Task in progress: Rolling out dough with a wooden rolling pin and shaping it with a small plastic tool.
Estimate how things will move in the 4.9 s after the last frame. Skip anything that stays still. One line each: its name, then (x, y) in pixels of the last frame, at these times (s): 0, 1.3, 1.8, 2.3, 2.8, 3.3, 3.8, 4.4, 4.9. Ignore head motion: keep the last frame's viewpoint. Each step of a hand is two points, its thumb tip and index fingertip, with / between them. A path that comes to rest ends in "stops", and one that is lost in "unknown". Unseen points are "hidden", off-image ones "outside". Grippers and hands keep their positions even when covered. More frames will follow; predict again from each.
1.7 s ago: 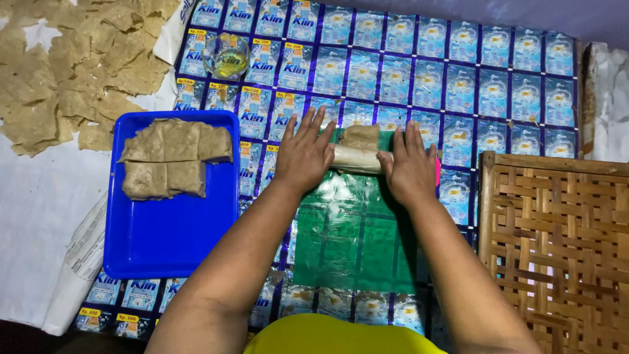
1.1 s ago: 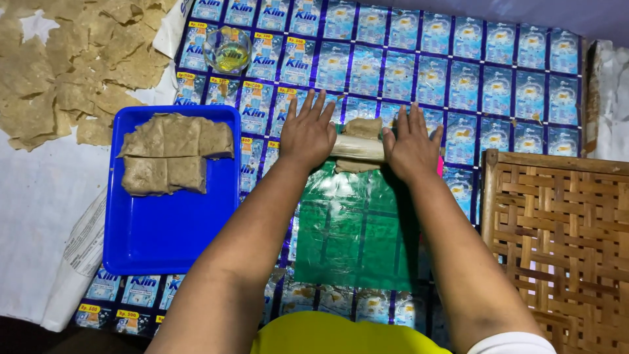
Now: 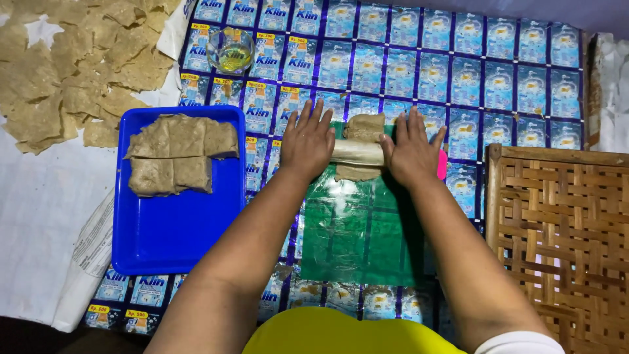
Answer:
wooden rolling pin: (358, 153) (352, 159) (353, 169) (342, 174) (380, 163) (368, 157) (352, 160) (355, 157) (351, 178)
green plastic sheet: (363, 207) (363, 207) (363, 207) (363, 207) (366, 212) (354, 211) (356, 209) (354, 220) (354, 220)
flattened dough piece: (361, 141) (359, 145) (359, 152) (354, 164) (354, 164) (354, 164) (354, 164) (352, 173) (357, 159)
left hand: (334, 130)/(330, 112) (332, 141)/(327, 121) (327, 155)/(327, 133) (292, 228)/(277, 207) (316, 244)/(308, 249) (298, 235)/(294, 231) (298, 239)/(294, 237) (335, 133)/(328, 115) (312, 176)/(325, 161)
right hand: (382, 135)/(401, 117) (373, 148)/(395, 125) (371, 159)/(392, 131) (381, 198)/(383, 166) (404, 200)/(420, 176) (399, 193)/(411, 164) (389, 186)/(394, 156) (375, 136)/(392, 112) (381, 197)/(380, 165)

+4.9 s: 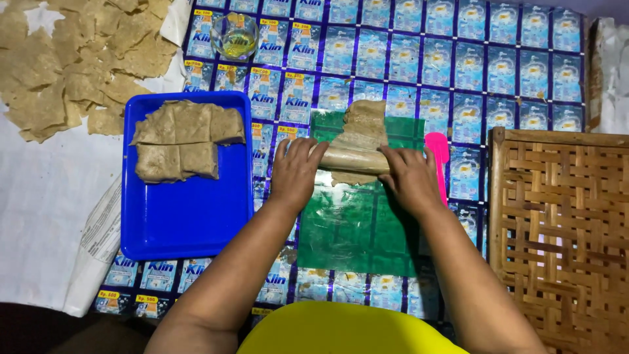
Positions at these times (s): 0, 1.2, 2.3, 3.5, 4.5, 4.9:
wooden rolling pin: (354, 160) (365, 147) (347, 181) (354, 201) (361, 139) (354, 158)
flattened dough piece: (360, 141) (357, 160) (351, 156) (355, 162) (356, 157) (353, 148)
left hand: (315, 158)/(328, 143) (330, 107)/(324, 78) (323, 180)/(319, 155) (321, 219)/(317, 188) (334, 91)/(320, 70) (327, 138)/(322, 115)
right hand: (383, 180)/(382, 148) (391, 98)/(407, 79) (371, 176)/(392, 150) (384, 213)/(397, 183) (387, 95)/(406, 72) (377, 141)/(387, 113)

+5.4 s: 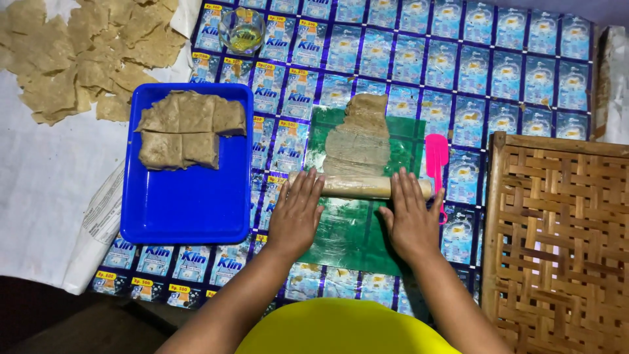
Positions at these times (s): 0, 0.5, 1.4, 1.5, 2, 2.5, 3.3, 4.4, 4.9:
wooden rolling pin: (359, 187) (359, 167) (340, 193) (342, 193) (373, 188) (361, 173) (368, 136) (355, 185) (342, 169)
flattened dough piece: (359, 147) (358, 148) (360, 152) (364, 152) (371, 116) (364, 145) (361, 154) (360, 146) (360, 146)
left hand: (323, 206)/(322, 178) (336, 160)/(328, 134) (337, 179)/(339, 147) (341, 179)/(347, 150) (394, 159)/(395, 139) (337, 166)/(337, 153) (347, 96)/(339, 72) (330, 210)/(329, 182) (316, 199)/(301, 175)
right hand: (380, 206)/(393, 175) (379, 165)/(399, 139) (355, 230)/(365, 206) (356, 229)/(363, 204) (379, 228)/(403, 205) (392, 201)/(392, 168) (389, 94)/(406, 69) (374, 213)/(393, 180) (434, 175)/(455, 170)

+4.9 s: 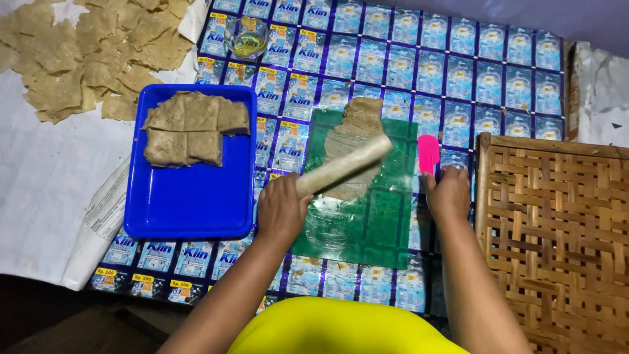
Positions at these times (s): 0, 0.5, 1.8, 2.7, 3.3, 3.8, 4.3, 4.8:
wooden rolling pin: (335, 170) (286, 145) (282, 156) stops
pink plastic spatula: (429, 165) (433, 157) (397, 131) (372, 132) (402, 184) (395, 184) (377, 182) (352, 184)
left hand: (310, 199)/(296, 176) (291, 186)/(291, 165) (320, 234)/(330, 226) stops
right hand: (424, 177)/(443, 171) (435, 166)/(441, 157) (398, 136)/(398, 135) (373, 138)/(372, 134) (407, 187)/(406, 188) (399, 189)/(398, 187) (380, 185)/(378, 185) (354, 190)/(353, 189)

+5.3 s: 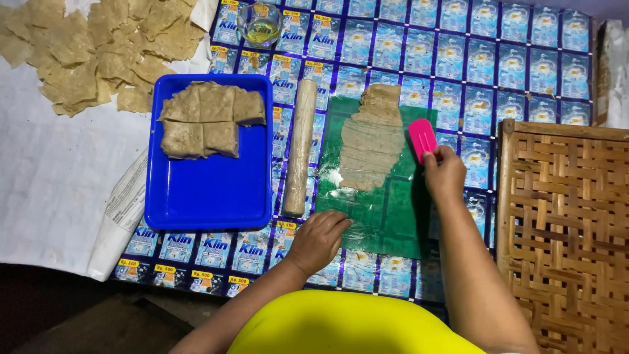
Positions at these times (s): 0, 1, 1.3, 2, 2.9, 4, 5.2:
pink plastic spatula: (427, 149) (400, 97) (425, 107) (440, 147) (454, 160) (410, 117) (454, 199)
green plastic sheet: (376, 177) (376, 177) (370, 170) (377, 178) (391, 187) (391, 188) (399, 186)
left hand: (338, 230)/(350, 221) (345, 231)/(353, 220) (357, 250)/(355, 221) (355, 241)/(361, 238) (364, 249)/(371, 245) (363, 253)/(371, 247) (375, 248)/(382, 246)
right hand: (426, 158)/(431, 159) (404, 98)/(403, 100) (415, 118)/(432, 118) (425, 159)/(434, 162) (440, 173)/(454, 172) (415, 122)/(415, 118) (450, 206)/(461, 206)

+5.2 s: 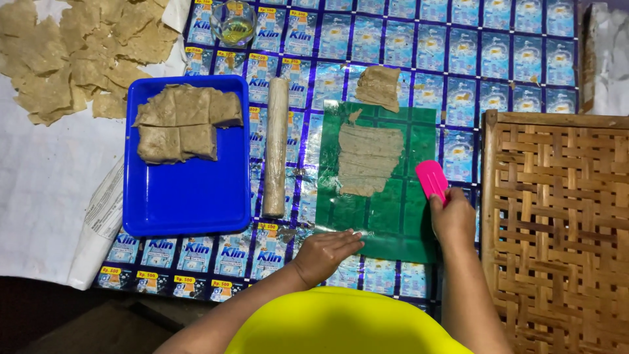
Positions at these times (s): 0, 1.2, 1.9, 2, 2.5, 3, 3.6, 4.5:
pink plastic spatula: (436, 191) (447, 189) (453, 188) (439, 190) (406, 199) (406, 185) (409, 158) (417, 177)
green plastic sheet: (377, 181) (391, 176) stops
left hand: (353, 245)/(361, 243) (365, 242)/(373, 241) stops
right hand: (432, 199)/(444, 198) (441, 201)/(451, 201) (451, 197)/(459, 195) (439, 200)/(442, 199) (405, 207)/(412, 209) (404, 193)/(410, 195) (407, 167)/(413, 168) (414, 183)/(420, 187)

